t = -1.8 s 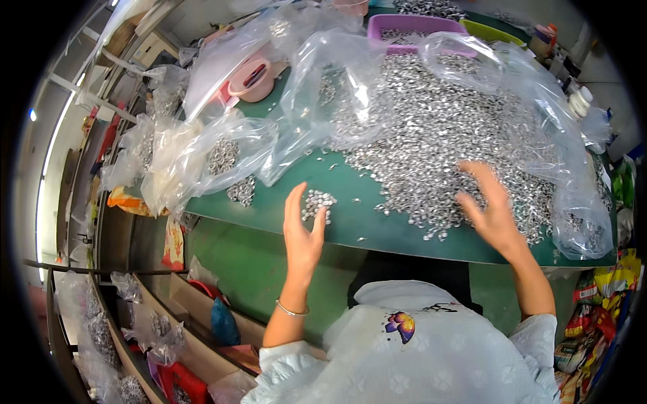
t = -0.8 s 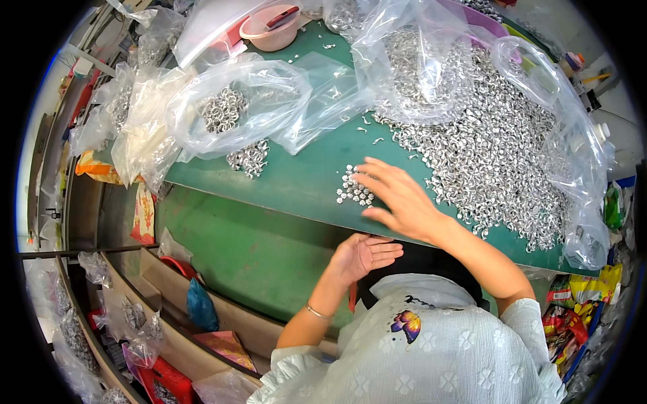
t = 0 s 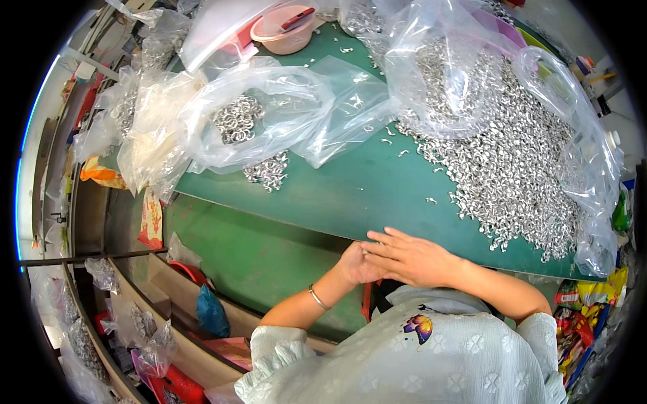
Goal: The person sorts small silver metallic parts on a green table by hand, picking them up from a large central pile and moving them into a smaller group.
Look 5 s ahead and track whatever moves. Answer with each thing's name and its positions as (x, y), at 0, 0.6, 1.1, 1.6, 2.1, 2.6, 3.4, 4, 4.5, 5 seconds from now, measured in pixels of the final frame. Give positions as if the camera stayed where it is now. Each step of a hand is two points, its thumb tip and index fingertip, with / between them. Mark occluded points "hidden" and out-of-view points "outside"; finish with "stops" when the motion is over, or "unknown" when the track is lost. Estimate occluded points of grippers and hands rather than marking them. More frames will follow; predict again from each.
clear plastic bag: (589, 162) (589, 162) (589, 162) (606, 150) (606, 155) (598, 155) stops
handful of round silver parts: (387, 241) (388, 261) (505, 242) (601, 148) hidden hidden hidden hidden hidden hidden
handful of curved silver parts: (267, 171) (267, 171) (267, 171) (267, 171) (267, 171) (267, 171) (281, 177) (274, 194) (266, 213) (271, 214)
left hand: (372, 231)/(394, 233) (390, 252)/(397, 254) (506, 224)/(509, 227) (604, 134)/(606, 134) (598, 196)/(602, 187) (273, 206)/(261, 191) (257, 192)/(235, 180) (252, 226)/(240, 210) (258, 220)/(250, 203) (270, 211)/(253, 202)
right hand: (384, 278)/(368, 258) (425, 267)/(415, 258) (603, 192)/(616, 183) (614, 177)/(615, 170) (616, 173)/(621, 169) (423, 221)/(402, 204) (282, 149)/(275, 138) (277, 181)/(266, 168) (271, 200)/(266, 198) (271, 188)/(264, 203)

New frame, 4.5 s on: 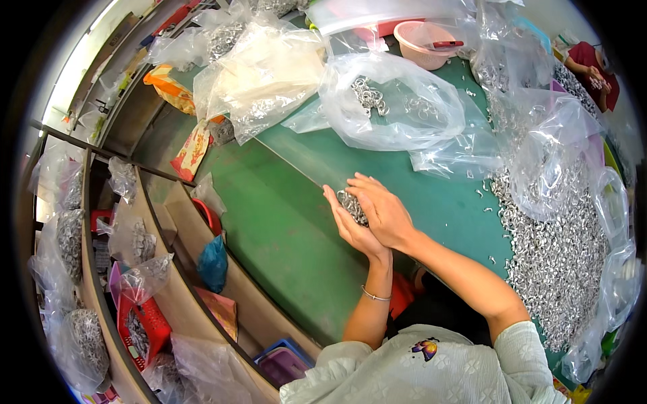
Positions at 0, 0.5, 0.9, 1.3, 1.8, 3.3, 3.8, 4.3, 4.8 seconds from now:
handful of curved silver parts: (352, 206) (356, 209) (360, 216) (388, 204) (488, 222) (544, 235) (547, 167) (548, 172) (549, 136)
open clear plastic bag: (546, 157) (546, 157) (546, 157) (546, 157) (546, 157) (546, 157) (544, 136) stops
left hand: (335, 208)/(329, 187) (349, 204)/(333, 187) (346, 209)/(332, 189) (362, 195)/(360, 171) (458, 194)/(462, 171) (512, 207)/(515, 187) (505, 137)/(511, 122) (503, 140)/(514, 124) (531, 107)/(517, 97)
right hand: (360, 195)/(349, 190) (363, 184)/(344, 194) (371, 178)/(346, 194) (398, 165)/(367, 178) (503, 190)/(480, 185) (544, 222)/(534, 201) (559, 160)/(540, 142) (558, 169)/(543, 146) (549, 116)/(533, 106)

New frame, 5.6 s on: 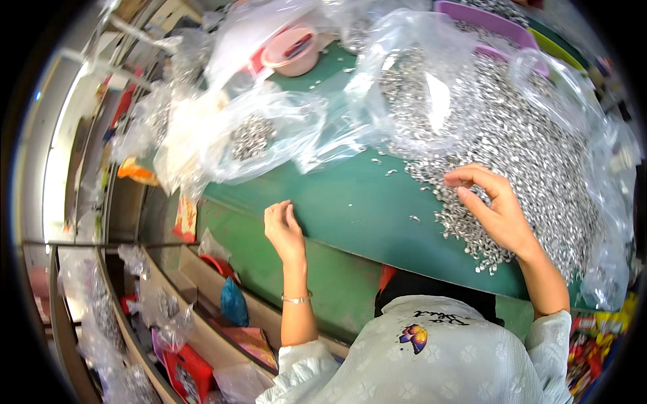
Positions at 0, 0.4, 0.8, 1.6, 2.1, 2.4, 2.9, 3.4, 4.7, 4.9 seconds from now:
small curved silver part: (414, 218) (414, 218) (404, 209) (384, 193) (349, 198) (348, 200) (346, 201) (346, 201) hidden hidden
small curved silver part: hidden hidden (382, 165) (382, 165) (382, 165) (382, 165) (382, 165) (369, 197) hidden hidden
left hand: (292, 205)/(291, 200) (392, 101)/(406, 80) (410, 225)/(416, 214) (381, 212)/(384, 193) (352, 203)/(354, 189) (373, 197)/(389, 179) (385, 220)/(398, 196) (367, 225)/(374, 207) (337, 207)/(334, 194) (336, 208)/(333, 198)
right hand: (459, 194)/(448, 182) (470, 225)/(470, 207) (450, 243)/(445, 222) (419, 218)/(418, 188) (401, 219)/(403, 190) (409, 234)/(400, 208) (447, 224)/(446, 196) (441, 240)/(436, 217) (431, 201)/(427, 178) (413, 199)/(407, 174)

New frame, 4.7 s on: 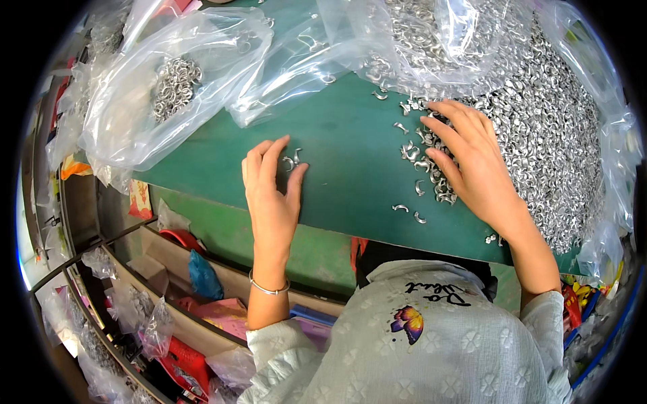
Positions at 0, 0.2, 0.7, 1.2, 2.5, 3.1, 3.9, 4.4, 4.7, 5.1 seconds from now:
left hand: (297, 165)/(291, 149) (297, 166)/(290, 154) (311, 193)/(298, 172) (249, 160)/(245, 146) (315, 183)/(313, 160) (386, 198)/(413, 180) (310, 185)/(319, 165) (394, 224)/(401, 195) (355, 198)/(356, 173) (410, 208)/(431, 191)
right hand: (432, 152)/(427, 121) (405, 149)/(397, 114) (404, 172)/(391, 137) (401, 140)/(392, 106) (435, 193)/(432, 172) (444, 195)/(445, 175) (429, 211)/(426, 190) (424, 225)/(426, 214) (399, 194)/(398, 188) (450, 182)/(450, 170)

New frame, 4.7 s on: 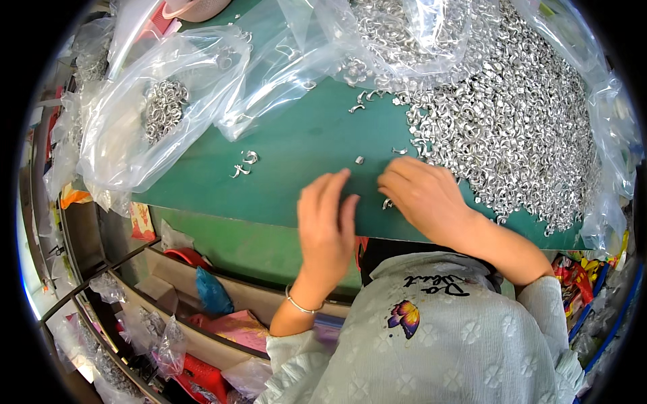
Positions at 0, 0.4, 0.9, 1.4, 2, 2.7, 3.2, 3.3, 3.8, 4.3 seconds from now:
small curved silver part: hidden hidden (318, 171) (298, 159) (297, 160) hidden hidden hidden hidden hidden
left hand: (348, 199)/(345, 175) (402, 203)/(420, 184) (316, 185)/(315, 177) (365, 205)/(371, 189) (299, 185)/(297, 177) (405, 224)/(405, 198) (391, 198)/(397, 182) (380, 198)/(382, 183) (340, 157)/(338, 143) (367, 213)/(378, 189)
right hand: (390, 191)/(387, 185) (438, 172)/(436, 160) (411, 161)/(409, 146) (391, 167)/(385, 150) (314, 162)/(308, 159) (420, 181)/(416, 163) (415, 161)/(409, 146) (418, 163)/(411, 145) (400, 177)/(395, 169) (395, 166)/(390, 161)

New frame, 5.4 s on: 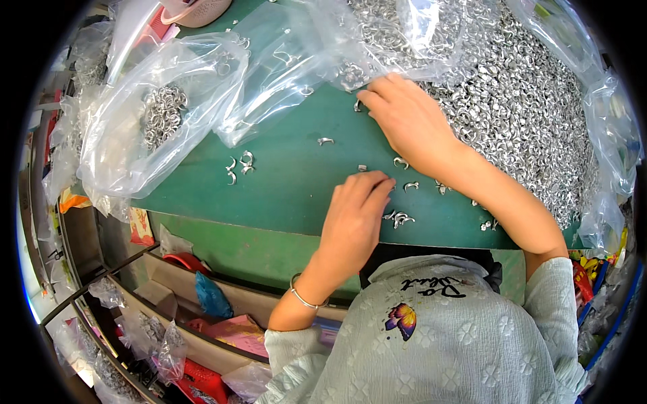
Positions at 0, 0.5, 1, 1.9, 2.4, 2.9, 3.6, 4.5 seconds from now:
small curved silver part: (326, 140) (320, 143) (306, 158) hidden hidden hidden hidden hidden
left hand: (379, 201)/(389, 183) (321, 142)/(319, 123) (317, 168)/(306, 144) (274, 175)/(262, 164) (281, 185)/(283, 166) (266, 163)/(251, 153) (356, 200)/(357, 184) (368, 115)/(374, 101)
right hand: (377, 119)/(372, 109) (377, 141)/(372, 137) (341, 137)/(331, 126) (296, 145)/(283, 130) (432, 159)/(422, 135) (431, 162)/(430, 148) (468, 141)/(471, 131) (429, 187)/(423, 172)

